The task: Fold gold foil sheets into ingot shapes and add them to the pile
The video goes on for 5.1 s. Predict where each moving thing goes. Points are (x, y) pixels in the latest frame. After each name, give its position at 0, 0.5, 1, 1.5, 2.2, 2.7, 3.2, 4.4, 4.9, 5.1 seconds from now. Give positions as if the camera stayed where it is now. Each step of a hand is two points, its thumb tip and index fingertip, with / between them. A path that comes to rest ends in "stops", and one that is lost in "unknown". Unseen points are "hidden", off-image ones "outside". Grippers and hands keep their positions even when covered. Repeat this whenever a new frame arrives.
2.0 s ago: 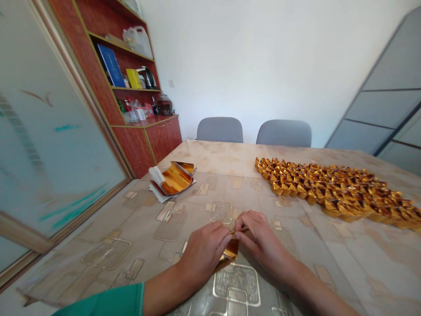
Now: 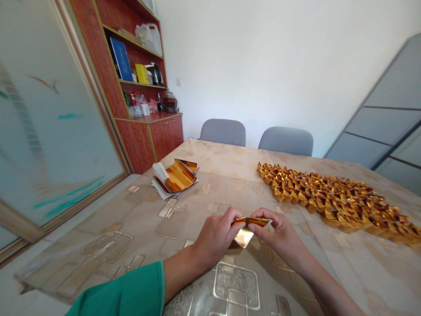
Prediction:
folded gold foil sheet: (246, 230) (251, 251) (244, 247) (248, 245) (247, 246) (247, 247) (247, 244) (244, 243) (246, 231) (243, 218)
left hand: (243, 222)/(242, 224) (250, 282)/(244, 263) (238, 275)/(243, 262) (238, 279)/(246, 256) (239, 281)/(244, 260) (239, 282)/(242, 264) (237, 283)/(250, 257) (240, 248)/(239, 240) (245, 234)/(241, 241) (240, 213)/(234, 223)
right hand: (249, 224)/(251, 224) (264, 253)/(263, 262) (255, 254)/(255, 262) (251, 242)/(252, 246) (251, 237)/(253, 244) (250, 237)/(252, 241) (248, 246)/(249, 242) (258, 242)/(253, 245) (250, 230)/(251, 235) (259, 205)/(254, 204)

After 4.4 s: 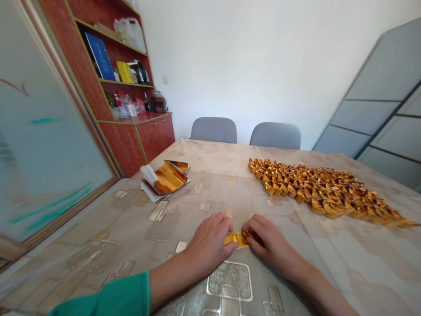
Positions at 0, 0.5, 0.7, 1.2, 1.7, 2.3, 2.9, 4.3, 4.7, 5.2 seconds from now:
folded gold foil sheet: (237, 239) (238, 227) (233, 214) (231, 224) (230, 222) (233, 223) (228, 219) (226, 213) (227, 210) (228, 209)
left hand: (233, 243)/(232, 236) (237, 230)/(233, 237) (230, 210)/(226, 220) (235, 217)/(228, 223) (232, 216)/(222, 213) (233, 219)/(238, 212) (228, 214)/(225, 195) (231, 220)/(227, 203) (230, 215)/(229, 205) (230, 217)/(229, 206)
right hand: (250, 236)/(245, 239) (242, 225)/(242, 230) (248, 200)/(244, 199) (242, 211)/(245, 222) (231, 224)/(239, 232) (233, 225)/(243, 232) (241, 217)/(236, 210) (232, 225)/(237, 233) (233, 219)/(238, 225) (235, 216)/(237, 221)

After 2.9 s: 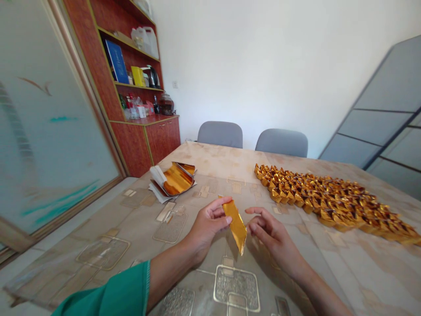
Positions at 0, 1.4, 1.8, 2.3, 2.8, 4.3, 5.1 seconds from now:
folded gold foil sheet: (236, 225) (234, 218) (236, 215) (236, 214) (236, 217) (232, 215) (235, 222)
left hand: (237, 219)/(232, 200) (240, 226)/(235, 208) (239, 221)/(238, 210) (239, 222)/(237, 211) (240, 225)/(241, 218) (236, 219)/(232, 211) (235, 216)/(233, 212)
right hand: (250, 223)/(244, 216) (241, 231)/(245, 239) (242, 224)/(246, 231) (244, 222)/(245, 227) (244, 226)/(245, 232) (240, 226)/(239, 232) (243, 236)/(239, 238)

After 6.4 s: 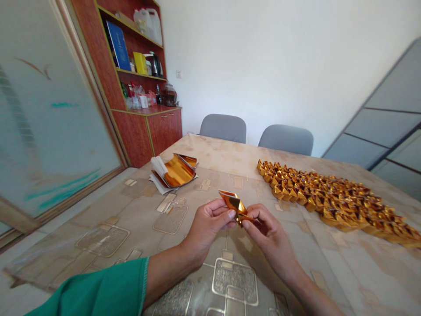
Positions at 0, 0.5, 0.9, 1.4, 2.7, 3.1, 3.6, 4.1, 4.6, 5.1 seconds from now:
folded gold foil sheet: (237, 208) (237, 208) (238, 210) (237, 212) (236, 215) (248, 220) (244, 232) (245, 243) (244, 240) (238, 223)
left hand: (240, 213)/(239, 206) (241, 214)/(241, 206) (242, 217)/(241, 209) (240, 214)/(238, 207) (239, 216)/(233, 213) (246, 224)/(246, 225) (245, 227)/(239, 231) (250, 230)/(243, 236) (248, 228)/(240, 235) (237, 213)/(233, 216)
right hand: (244, 220)/(246, 227) (246, 217)/(248, 221) (242, 219)/(247, 224) (237, 224)/(245, 214) (239, 231)/(238, 222) (248, 219)/(253, 222) (245, 221)/(247, 228) (247, 219)/(248, 226) (248, 218)/(251, 230) (251, 231)/(240, 213)

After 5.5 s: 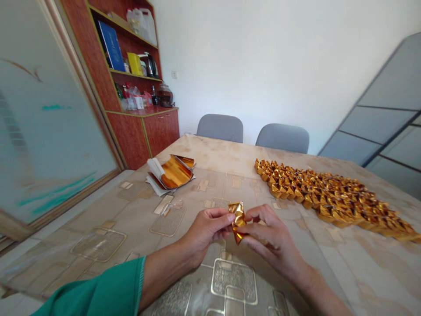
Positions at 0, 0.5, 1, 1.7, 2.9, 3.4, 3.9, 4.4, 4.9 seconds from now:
left hand: (239, 216)/(235, 220) (235, 211)/(232, 212) (238, 216)/(234, 219) (240, 219)/(233, 222) (243, 221)/(246, 218) (244, 222)/(247, 225) (242, 219)/(244, 223) (245, 224)/(247, 229) (240, 219)/(236, 213)
right hand: (243, 237)/(234, 232) (255, 230)/(244, 223) (244, 231)/(240, 236) (240, 235)/(232, 237) (246, 220)/(245, 232) (243, 224)/(245, 229) (243, 220)/(250, 231) (243, 221)/(247, 231) (243, 222)/(248, 223)

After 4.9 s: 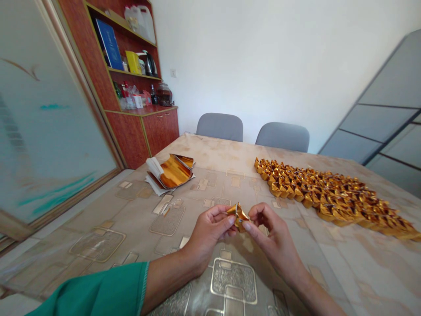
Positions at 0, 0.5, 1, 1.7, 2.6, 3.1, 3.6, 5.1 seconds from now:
folded gold foil sheet: (238, 216) (242, 220) (240, 220) (239, 215) (239, 216) (237, 215) (240, 216) (244, 230)
left hand: (240, 218)/(236, 212) (235, 211)/(233, 206) (236, 212)/(232, 209) (240, 218)/(236, 214) (241, 218)/(237, 219) (238, 215)/(233, 217) (241, 217)/(238, 216) (245, 227)/(247, 216)
right hand: (243, 222)/(248, 223) (257, 213)/(248, 214) (249, 217)/(246, 217) (243, 222)/(247, 232) (240, 224)/(248, 227) (239, 224)/(244, 221) (238, 223)/(248, 233) (250, 219)/(255, 229)

